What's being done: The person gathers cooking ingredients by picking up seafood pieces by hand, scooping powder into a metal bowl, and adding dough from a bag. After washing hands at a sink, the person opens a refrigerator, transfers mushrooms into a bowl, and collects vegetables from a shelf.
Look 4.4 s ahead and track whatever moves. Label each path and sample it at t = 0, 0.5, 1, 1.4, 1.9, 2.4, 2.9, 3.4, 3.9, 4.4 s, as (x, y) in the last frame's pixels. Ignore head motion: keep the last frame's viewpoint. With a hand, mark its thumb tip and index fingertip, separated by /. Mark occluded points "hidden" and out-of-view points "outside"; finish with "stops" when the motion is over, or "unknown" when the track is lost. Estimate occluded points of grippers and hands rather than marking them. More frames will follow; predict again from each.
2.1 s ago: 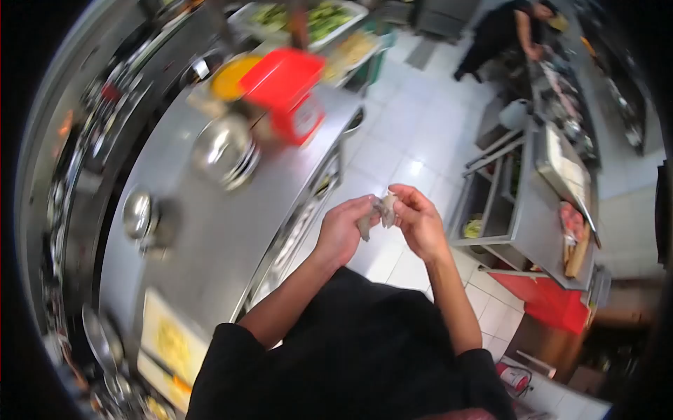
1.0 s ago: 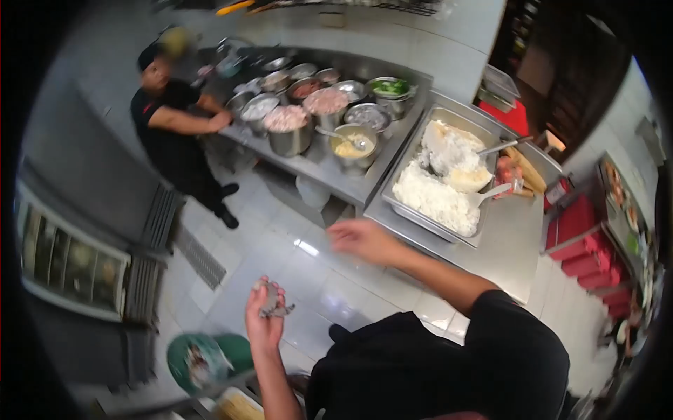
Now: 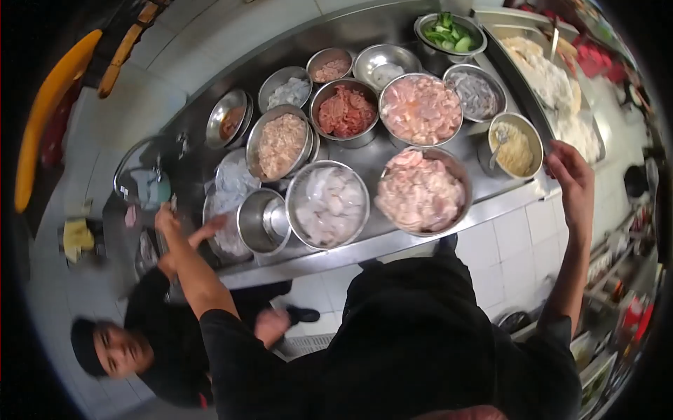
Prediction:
raw grey shrimp: (170, 206) (173, 203) (175, 201) (186, 215) (222, 222) (260, 236) (278, 246) (274, 237) (258, 237) (249, 230)
white squid pieces: hidden hidden hidden hidden hidden hidden (321, 166) (272, 223) (267, 221) (258, 212)
left hand: (164, 203)/(166, 204) (165, 185)/(168, 190) (171, 196)/(173, 194) (182, 211)/(184, 204) (225, 220)/(230, 202) (256, 223)/(262, 213) (272, 237)/(283, 215) (267, 201)/(291, 197) (243, 205)/(254, 202) (236, 199)/(247, 197)
right hand: (551, 157)/(549, 142) (474, 206)/(476, 194) (464, 183)/(463, 170) (429, 167)/(429, 145) (311, 210)/(307, 206) (309, 194)/(313, 185) (322, 179)/(324, 168) (277, 239)/(276, 217) (314, 187)/(319, 180) (285, 190)/(294, 174)

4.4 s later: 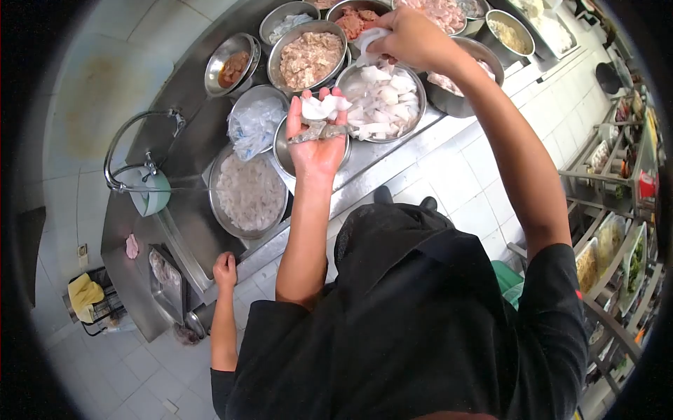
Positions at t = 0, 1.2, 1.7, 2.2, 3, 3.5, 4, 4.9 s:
raw grey shrimp: (316, 133) (285, 144) (375, 129) (613, 206) hidden hidden hidden hidden
white squid pieces: (324, 107) (292, 113) (396, 101) (617, 207) hidden hidden hidden hidden
white squid piece: hidden (364, 138) (511, 79) (629, 272) hidden hidden hidden hidden
left hand: (294, 100)/(306, 95) (263, 111)/(282, 95) (370, 82)/(390, 72) (625, 193)/(622, 199) (617, 318)/(610, 319) (643, 252)/(638, 256) unknown
right hand: (374, 51)/(372, 43) (377, 141)/(367, 132) (513, 87)/(508, 78) (629, 273)/(629, 271) (610, 315)/(605, 320) (591, 313)/(592, 322) (582, 324)/(585, 334) (598, 307)/(594, 322)

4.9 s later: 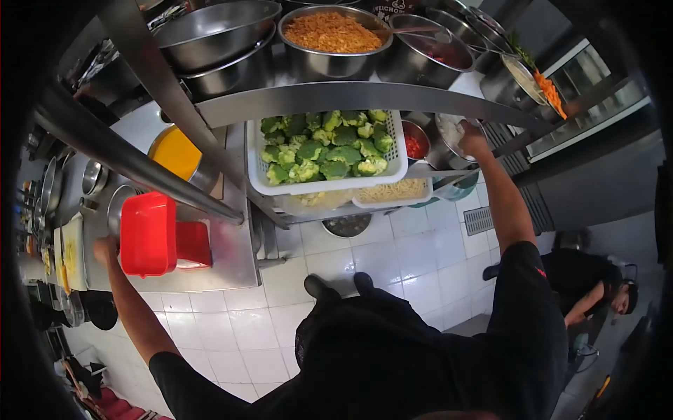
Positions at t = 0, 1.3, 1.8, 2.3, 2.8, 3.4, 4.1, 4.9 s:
small steel mixing bowl: (124, 208) (81, 323) (390, 282) (460, 216) (463, 210) (462, 204) (464, 197) (465, 203)
flour-coated seafood pieces: hidden (449, 128) (444, 129) (448, 129) (453, 131) (453, 132) (477, 157) (460, 207)
left hand: (111, 239)/(111, 246) (82, 356)/(86, 365) (332, 326)/(328, 327) (437, 231)/(433, 236) (444, 223)/(439, 228) (447, 217)/(443, 221) (454, 209)/(448, 213) (449, 220)/(445, 223)
right hand: (459, 145)/(461, 123) (462, 147)/(463, 123) (453, 142)/(448, 118) (462, 136)/(455, 120) (466, 139)/(460, 118) (464, 144)/(453, 131) (483, 169)/(474, 151) (471, 141)/(465, 127)

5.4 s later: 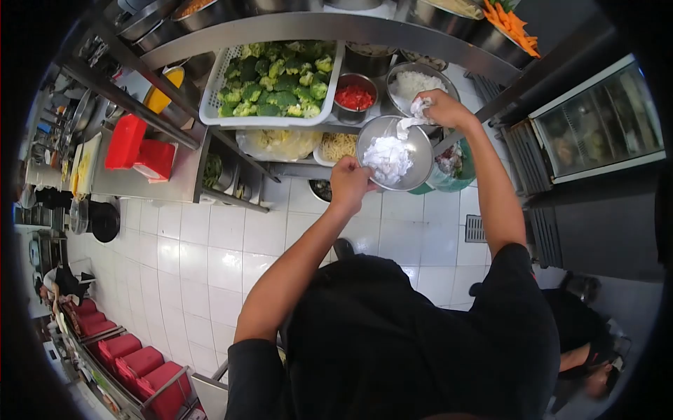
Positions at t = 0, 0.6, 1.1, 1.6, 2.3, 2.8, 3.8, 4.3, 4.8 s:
small steel mixing bowl: (394, 153) (374, 175) (187, 221) (109, 224) (81, 264) (73, 226) (82, 232) (86, 238) (88, 242)
flour-coated seafood pieces: (388, 157) (361, 178) (180, 232) (104, 230) (81, 264) (73, 228) (83, 230) (87, 235) (89, 240)
left hand: (371, 170)/(360, 169) (344, 191)/(339, 192) (185, 241)/(180, 244) (112, 241)/(110, 245) (86, 276)/(86, 280) (72, 237)/(72, 240) (82, 186)/(83, 183) (78, 198)/(78, 197) (76, 188)/(77, 185)
right hand: (426, 114)/(413, 108) (373, 169)/(367, 148) (176, 220)/(168, 217) (100, 224)/(95, 220) (73, 251)/(70, 250) (76, 222)/(78, 218) (79, 240)/(81, 237) (82, 245)/(86, 242) (84, 248)/(88, 246)

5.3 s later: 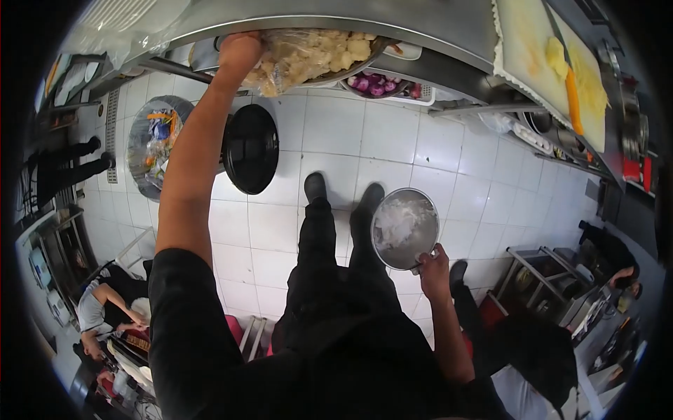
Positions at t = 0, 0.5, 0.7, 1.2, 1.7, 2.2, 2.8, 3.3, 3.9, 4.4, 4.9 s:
small steel mixing bowl: (405, 229) (413, 228) (418, 225) (449, 147) (454, 139) (405, 167) (416, 184) (408, 190) (400, 191) (466, 123) outside
flour-coated seafood pieces: (400, 223) (409, 221) (414, 218) (437, 136) (446, 129) (393, 157) (407, 176) (400, 181) (391, 181) (457, 109) outside
clear plastic bag of dough pieces: (294, 59) (280, 59) (279, 58) (296, 61) (280, 66) (283, 66) (287, 65) (280, 63) (280, 62) (281, 64) (275, 69)
left hand: (265, 39)/(259, 29) (236, 28)/(231, 24) (215, 24)/(217, 20) (250, 47)/(246, 49) (238, 32)/(246, 31) (257, 30)/(252, 18) (246, 30)/(249, 27) (235, 41)/(233, 39) (211, 34)/(234, 33) (248, 48)/(252, 53) (240, 52)/(240, 54)
right hand: (421, 255)/(423, 248) (425, 253)/(426, 245) (429, 252)/(429, 243) (476, 195)/(477, 173) (481, 183)/(480, 163) (438, 209)/(435, 190) (440, 223)/(438, 206) (433, 223)/(431, 207) (424, 223)/(424, 207) (492, 172)/(491, 150) (397, 12)/(414, 6)

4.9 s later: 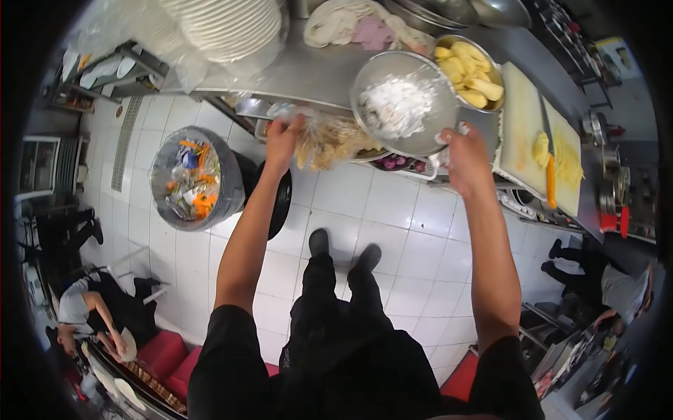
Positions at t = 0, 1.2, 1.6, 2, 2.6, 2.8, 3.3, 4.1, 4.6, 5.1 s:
small steel mixing bowl: (404, 104) (412, 63) stops
flour-coated seafood pieces: (396, 105) (403, 65) stops
clear plastic bag of dough pieces: (326, 141) (339, 130) (343, 130) (357, 131) (317, 130) (324, 127) (339, 131) (337, 124) (324, 121) (341, 126)
left hand: (302, 118)/(297, 118) (318, 97)/(315, 92) (296, 74)/(303, 71) (352, 123)/(341, 116) (302, 156)/(296, 151) (294, 147)/(290, 143) (338, 146)/(338, 136) (294, 110)/(293, 107) (334, 145)/(334, 138) (323, 132)/(322, 111)
right hand: (443, 132)/(450, 121) (386, 103)/(382, 98) (399, 127)/(398, 121) (381, 151)/(381, 144) (345, 134)/(356, 120) (337, 139)/(346, 126) (384, 169)/(391, 158) (377, 141)/(387, 126) (362, 136)/(366, 121) (350, 128)/(363, 126)

